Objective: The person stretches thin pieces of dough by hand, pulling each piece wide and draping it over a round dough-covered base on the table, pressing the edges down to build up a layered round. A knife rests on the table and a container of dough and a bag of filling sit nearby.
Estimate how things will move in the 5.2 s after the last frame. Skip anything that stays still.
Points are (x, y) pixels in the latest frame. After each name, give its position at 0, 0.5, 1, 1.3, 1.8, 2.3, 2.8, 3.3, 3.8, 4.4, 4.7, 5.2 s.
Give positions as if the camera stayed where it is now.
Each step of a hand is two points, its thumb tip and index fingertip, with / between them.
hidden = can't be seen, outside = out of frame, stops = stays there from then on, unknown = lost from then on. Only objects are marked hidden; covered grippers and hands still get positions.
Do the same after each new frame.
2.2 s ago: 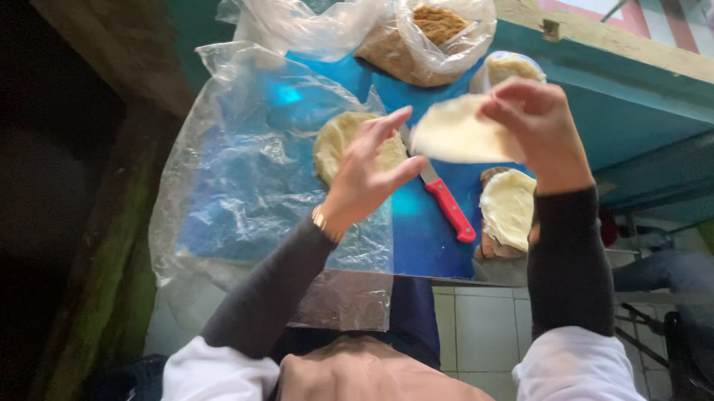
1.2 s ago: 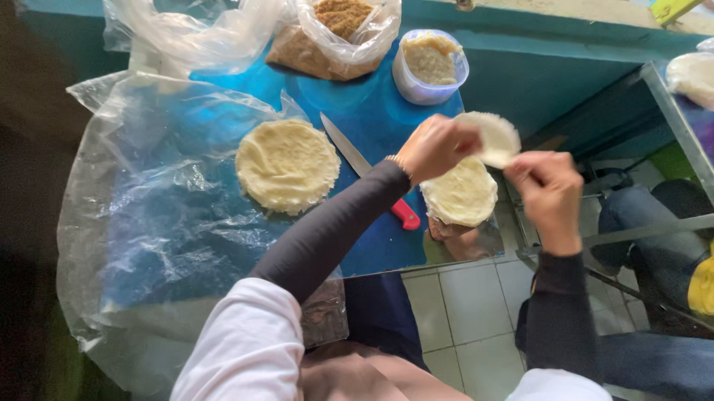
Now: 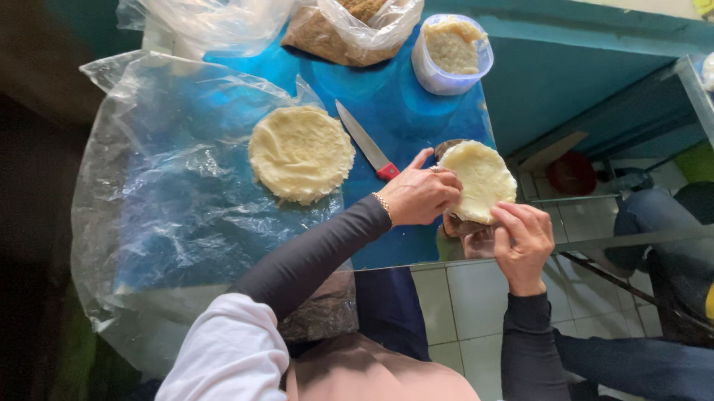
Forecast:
thin round dough sheet: (301, 153) (301, 153) (306, 147) (307, 144) (309, 144) (307, 148) (325, 135) (333, 128) (348, 128) (364, 114) (394, 93) (466, 152)
left hand: (443, 204)/(446, 208) (339, 136)/(348, 129) (305, 168)/(306, 151) (307, 191)/(308, 170) (316, 169)/(311, 167) (309, 147)/(305, 144) (315, 159)/(290, 105) (313, 136)/(292, 87) (327, 129)/(329, 110) (367, 92)/(369, 68) (402, 80)/(406, 49) (458, 142)/(461, 119)
right hand: (503, 224)/(494, 209) (442, 182)/(438, 170) (325, 181)/(323, 172) (326, 176)/(327, 169) (322, 174)/(320, 158) (308, 161)/(320, 139) (347, 103)/(342, 110) (352, 89)/(347, 95) (360, 89)/(354, 96) (364, 103)/(368, 94) (401, 90)/(409, 79) (497, 150)/(504, 104)

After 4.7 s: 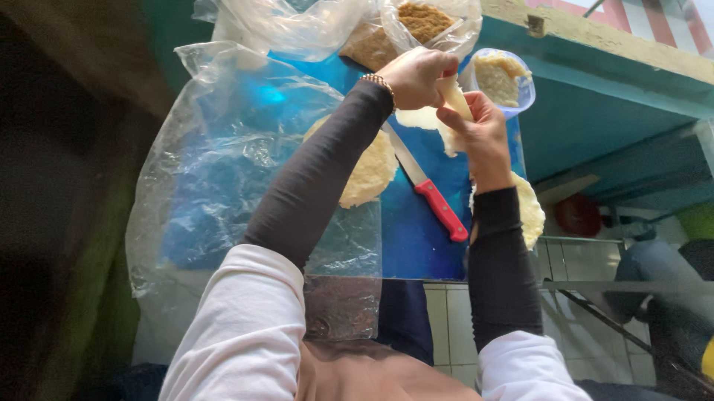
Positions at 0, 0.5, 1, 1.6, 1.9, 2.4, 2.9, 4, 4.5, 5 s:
thin round dough sheet: (437, 114) (505, 178) (522, 199) (508, 208) (509, 208) (503, 207) (510, 208) stops
thin round dough sheet: (364, 169) (364, 169) (364, 169) (364, 169) (364, 169) (364, 169) (353, 155) (344, 155) (336, 139) (349, 124)
left hand: (446, 102)/(454, 75) (496, 167)/(501, 147) (494, 191)/(498, 190) (471, 211)/(470, 214) (477, 201)/(475, 204) (448, 200)/(453, 190) (346, 190)/(347, 172) (348, 181)/(337, 162) (337, 157)/(324, 134) (339, 108)/(346, 101)
right hand: (443, 112)/(451, 102) (534, 180)/(544, 139) (524, 217)/(531, 190) (513, 239)/(513, 221) (511, 256)/(504, 244) (524, 226)/(521, 212) (367, 191)/(365, 174) (354, 161)/(360, 153) (341, 139)/(349, 124) (338, 128)/(351, 118)

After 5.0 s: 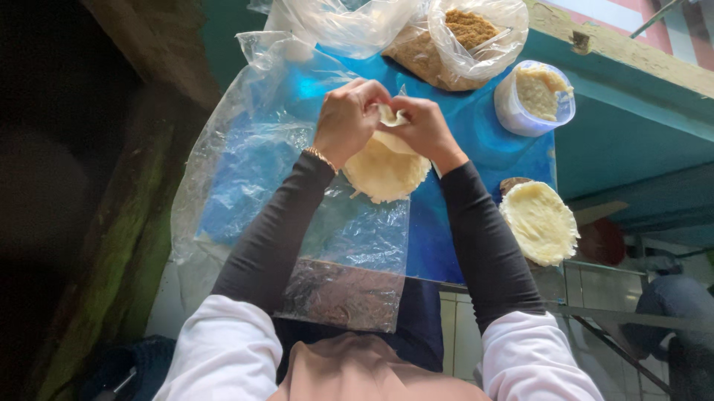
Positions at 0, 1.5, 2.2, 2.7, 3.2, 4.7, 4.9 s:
thin round dough sheet: (387, 123) (534, 220) stops
thin round dough sheet: (386, 174) (386, 174) (386, 174) (386, 174) (385, 147) stops
red-handled knife: (437, 180) (437, 180) (448, 183) (457, 173) stops
left hand: (377, 106)/(384, 100) (494, 222)/(510, 226) (481, 236)/(510, 230) (379, 199)/(383, 178) (376, 203)/(376, 184) (387, 180)/(377, 169) (389, 182)/(378, 172)
right hand: (372, 127)/(385, 118) (544, 255)/(541, 243) (537, 269)/(538, 249) (437, 207)/(440, 197) (397, 200)/(399, 182) (393, 179)/(394, 173) (394, 175)/(391, 162)

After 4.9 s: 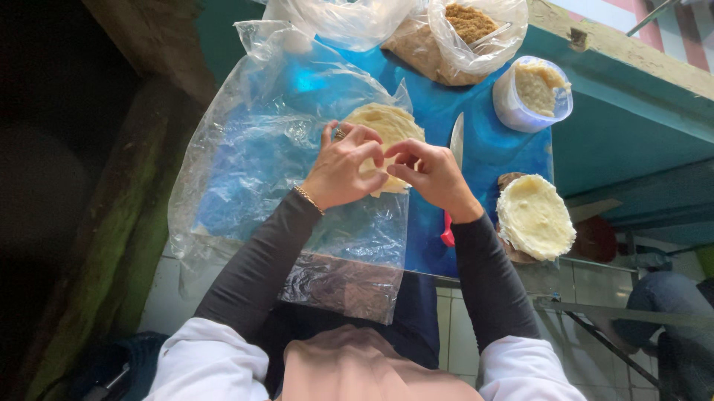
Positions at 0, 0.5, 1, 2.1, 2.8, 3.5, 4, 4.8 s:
thin round dough sheet: (382, 140) (385, 143) (387, 146) (382, 144) (386, 145) (388, 147) (385, 142) (375, 119)
left hand: (387, 176)/(376, 167) (383, 165)/(374, 166) (386, 154)/(377, 159) (391, 175)/(378, 149) (376, 151)/(373, 151) (384, 146)/(380, 144) (402, 127)/(388, 119) (377, 95)/(368, 96)
right hand: (392, 170)/(389, 157) (391, 185)/(395, 168) (391, 198)/(390, 187) (387, 162)/(388, 156) (372, 200)/(366, 179) (392, 216)/(372, 191) stops

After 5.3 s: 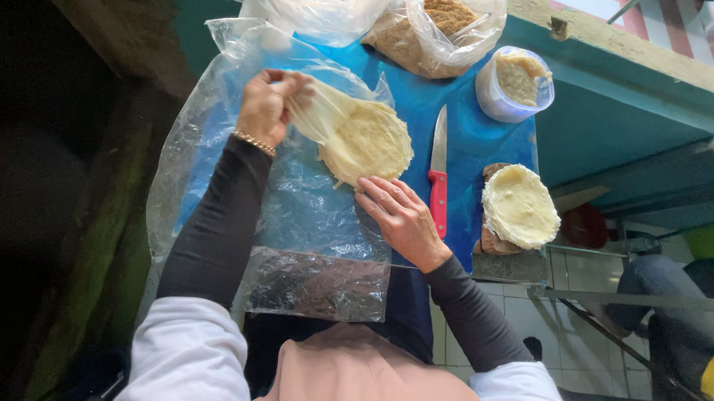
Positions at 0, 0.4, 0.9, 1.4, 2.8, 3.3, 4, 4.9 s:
thin round dough sheet: (321, 111) (367, 114) (467, 205) (584, 178) (519, 205) stops
left hand: (300, 69)/(295, 67) (385, 101)/(380, 88) (456, 192)/(472, 173) (556, 163)/(568, 151) (472, 240)/(499, 230) (362, 190)/(368, 161) (361, 177)/(356, 174) (361, 151)/(356, 143)
right hand: (378, 213)/(358, 193) (397, 187)/(411, 160) (503, 210)/(503, 197) (605, 194)/(612, 195) (527, 242)/(529, 232) (390, 181)/(392, 166) (375, 183)/(378, 174) (361, 167)/(369, 143)

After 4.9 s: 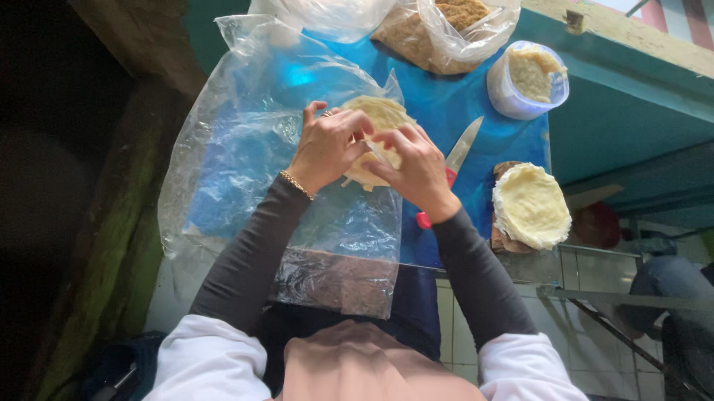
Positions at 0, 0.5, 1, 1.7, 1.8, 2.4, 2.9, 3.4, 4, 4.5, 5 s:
thin round dough sheet: (375, 136) (362, 131) (361, 127) (358, 128) (360, 128) (390, 137) (383, 123) (369, 114) (335, 104) (308, 87) (381, 139)
left hand: (370, 149)/(365, 141) (356, 158)/(339, 109) (366, 142)/(343, 135) (351, 138)/(345, 136) (357, 148)/(349, 114) (386, 148)/(393, 132) (397, 116)/(393, 108) (367, 86)/(365, 86) (324, 66)/(326, 64) (284, 43)/(284, 39) (389, 79)/(397, 81)
right hand: (369, 165)/(378, 141) (364, 139)/(365, 127) (365, 128)/(368, 123) (360, 146)/(364, 131) (365, 139)/(369, 126) (406, 155)/(416, 145) (418, 122)/(425, 111) (393, 131)/(406, 109) (365, 106)/(363, 82) (340, 67)/(332, 63) (427, 118)/(411, 104)

